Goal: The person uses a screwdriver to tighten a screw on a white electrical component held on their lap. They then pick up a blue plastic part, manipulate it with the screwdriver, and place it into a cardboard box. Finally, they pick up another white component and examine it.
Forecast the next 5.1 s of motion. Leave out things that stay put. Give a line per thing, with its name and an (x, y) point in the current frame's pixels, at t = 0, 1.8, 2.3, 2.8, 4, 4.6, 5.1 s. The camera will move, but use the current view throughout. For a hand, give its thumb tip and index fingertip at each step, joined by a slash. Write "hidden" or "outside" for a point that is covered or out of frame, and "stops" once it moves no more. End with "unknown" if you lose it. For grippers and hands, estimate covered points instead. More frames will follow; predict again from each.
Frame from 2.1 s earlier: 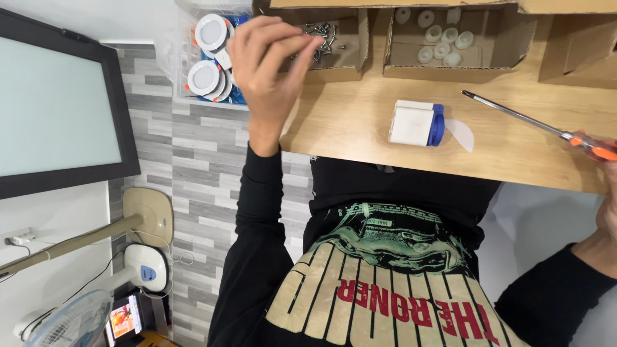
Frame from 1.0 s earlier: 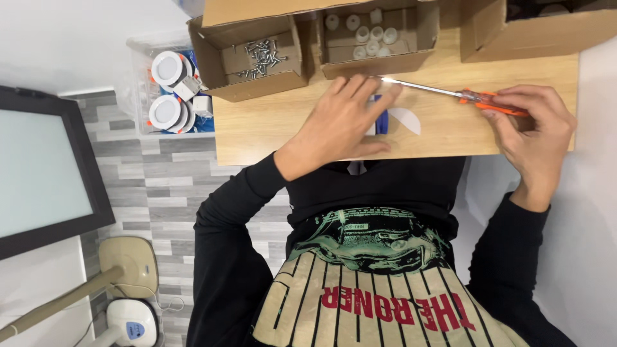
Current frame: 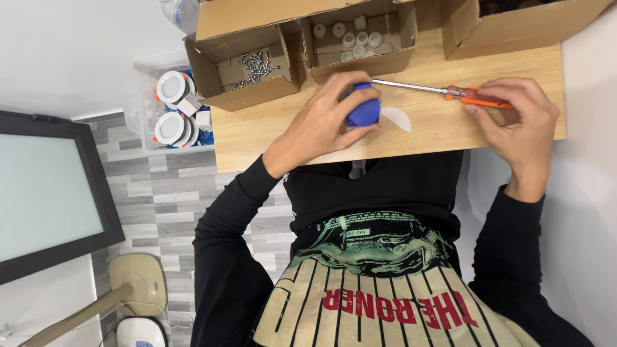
orange-handled screwdriver: (445, 91) (436, 86) (433, 84) outside outside outside outside
blue socket with hinged lid and black back: (363, 106) hidden hidden outside outside outside outside
right hand: (466, 102)/(480, 91) (496, 44)/(480, 39) (416, 82)/(402, 80) outside outside outside outside

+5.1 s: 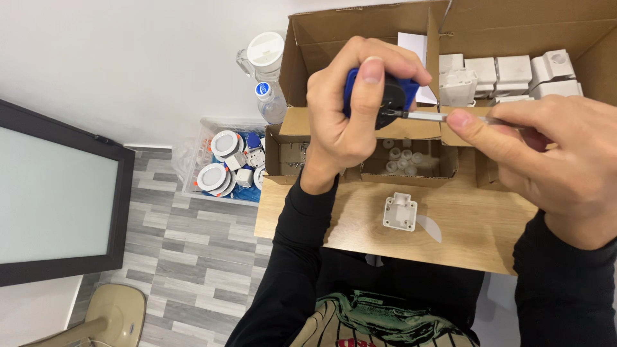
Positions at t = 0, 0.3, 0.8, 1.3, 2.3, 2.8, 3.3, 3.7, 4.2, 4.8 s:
orange-handled screwdriver: (496, 120) (504, 114) (498, 116) (491, 134) (490, 123) (507, 126) (541, 123) (538, 122) (541, 117) (534, 148)
blue socket with hinged lid and black back: (384, 97) (391, 87) (383, 82) (370, 93) (382, 79) (380, 77) (348, 68) (353, 71) (350, 69) (452, 70)
left hand: (375, 65)/(408, 75) (380, 43)/(409, 72) (377, 49)/(404, 69) (356, 58)/(391, 72) (361, 34)/(397, 56) (366, 43)/(395, 52) (328, 85)/(333, 27) (363, 136)/(321, 19) (387, 116)/(332, 22) (435, 119)/(475, 19)
right hand: (506, 103)/(456, 115) (497, 116)/(455, 107) (494, 94)/(447, 109) (488, 111)/(443, 121) (474, 100)/(423, 107) (495, 97)/(445, 100) (532, 125)/(540, 97) (535, 124)/(541, 95) (534, 121)/(542, 90) (460, 128)/(509, 73)

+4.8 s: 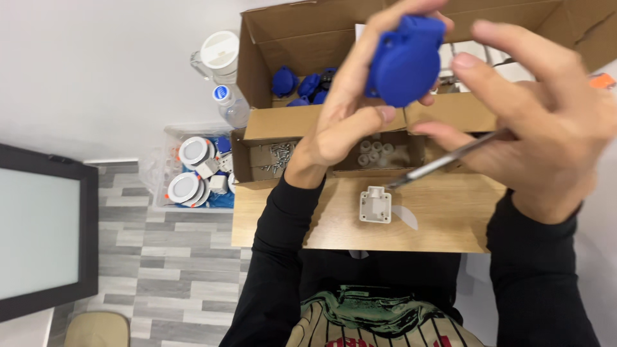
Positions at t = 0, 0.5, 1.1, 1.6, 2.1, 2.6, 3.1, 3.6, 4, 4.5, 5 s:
orange-handled screwdriver: (494, 136) (493, 117) (501, 128) (503, 127) (583, 135) (566, 122) (517, 132) (494, 135) (497, 138) stops
blue socket with hinged lid and black back: (407, 63) (434, 71) (430, 95) (430, 101) (435, 102) (437, 94) (441, 105) (434, 80) (435, 84) (438, 94) (443, 92)
left hand: (396, 114)/(425, 8) (421, 72)/(448, 1) (425, 83)/(462, 18) (431, 92)/(464, 25) (411, 84)/(474, 48) (420, 90)/(469, 31) (426, 103)/(467, 30) (434, 99)/(457, 17) (442, 112)/(453, 24) (464, 123)/(453, 42) (432, 100)/(476, 26)
right hand: (422, 120)/(464, 62) (423, 87)/(462, 49) (417, 133)/(451, 75) (421, 137)/(453, 80) (527, 123)/(472, 73) (528, 124)/(472, 61) (433, 138)/(468, 83) (419, 130)/(458, 74) (442, 124)/(461, 75) (450, 127)/(458, 85) (424, 136)/(460, 82)

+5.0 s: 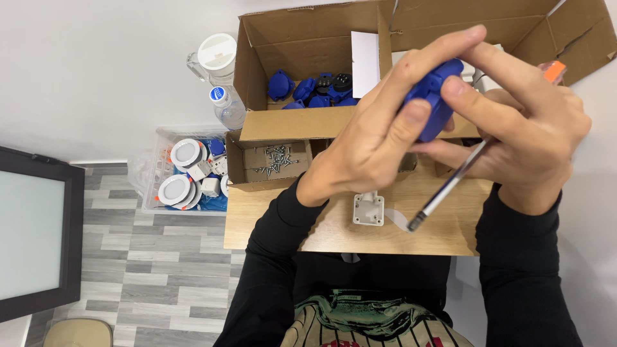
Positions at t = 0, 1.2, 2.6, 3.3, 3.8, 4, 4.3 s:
orange-handled screwdriver: (484, 145) (476, 140) (482, 138) (490, 146) (490, 150) (493, 156) (551, 179)
blue socket with hinged lid and black back: (434, 98) (418, 102) (425, 98) (431, 93) (437, 101) (435, 108) (419, 118)
left hand: (424, 105)/(465, 36) (436, 115)/(455, 39) (430, 109)/(461, 31) (435, 111)/(453, 36) (427, 107)/(466, 45) (425, 101)/(460, 52) (389, 86)/(443, 106)
right hand: (415, 140)/(450, 89) (411, 116)/(436, 86) (419, 120)/(445, 83) (432, 128)/(462, 86) (424, 136)/(463, 92) (420, 141)/(462, 94) (500, 157)/(462, 99)

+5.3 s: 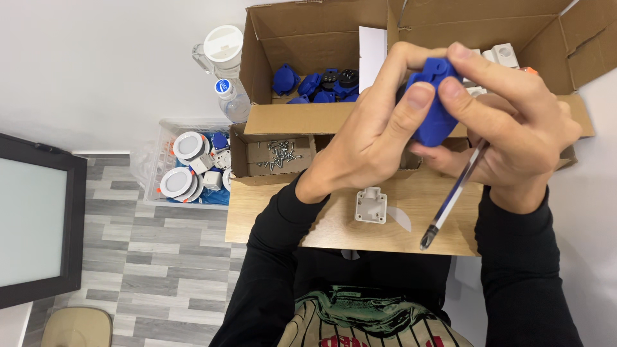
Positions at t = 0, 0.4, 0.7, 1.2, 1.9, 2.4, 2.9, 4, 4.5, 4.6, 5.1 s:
orange-handled screwdriver: (478, 150) (476, 151) (483, 155) (478, 156) (482, 158) (485, 156) (488, 150) (524, 131) (431, 187) (415, 199) (391, 200)
blue socket with hinged lid and black back: (433, 104) (430, 111) (434, 109) (430, 109) (432, 112) (440, 111) (439, 94) (341, 66) (318, 65) (315, 66) hidden
left hand: (425, 90)/(448, 67) (425, 96)/(453, 67) (446, 113)/(459, 59) (461, 127)/(440, 75) (449, 126)/(446, 76) (436, 104)/(482, 38) (451, 116)/(475, 36) (377, 51)/(354, 43) (328, 84)/(319, 54) (323, 82)/(316, 54) (349, 79)/(334, 51)
right hand: (419, 145)/(446, 89) (413, 147)/(439, 95) (424, 139)/(448, 95) (433, 126)/(435, 97) (426, 122)/(435, 105) (416, 134)/(441, 100) (433, 114)/(454, 94) (453, 116)/(494, 64) (400, 204)/(386, 181) (389, 218)/(370, 193) (370, 219)/(375, 205)

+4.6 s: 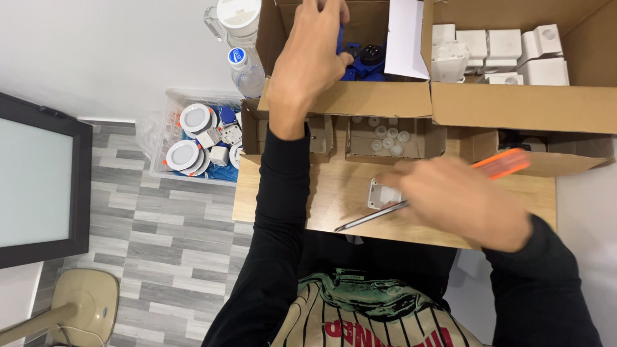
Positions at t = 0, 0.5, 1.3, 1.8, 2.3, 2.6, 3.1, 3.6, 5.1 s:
orange-handled screwdriver: (434, 191) (406, 189) (569, 157) (573, 143) (612, 134) (600, 144) outside (575, 92) (462, 198)
white plastic socket housing: (384, 194) (376, 203) (508, 87) (512, 81) (516, 79) (526, 80) (549, 76) (533, 52) hidden
left hand: (346, 58)/(341, 24) (380, 55)/(366, 21) (504, 137)/(519, 32) (503, 135)/(514, 24) (510, 111)/(519, 35) (508, 104)/(523, 38) (498, 87)/(513, 29) (497, 77)/(472, 54) (198, 115)/(197, 116)
right hand: (405, 208)/(386, 181) (382, 207)/(389, 193) (484, 124)/(531, 76) (483, 119)/(558, 48) (515, 141)/(588, 46) (513, 116)/(546, 80) (543, 100)/(580, 80) (520, 68)/(601, 87) (464, 197)/(433, 187)

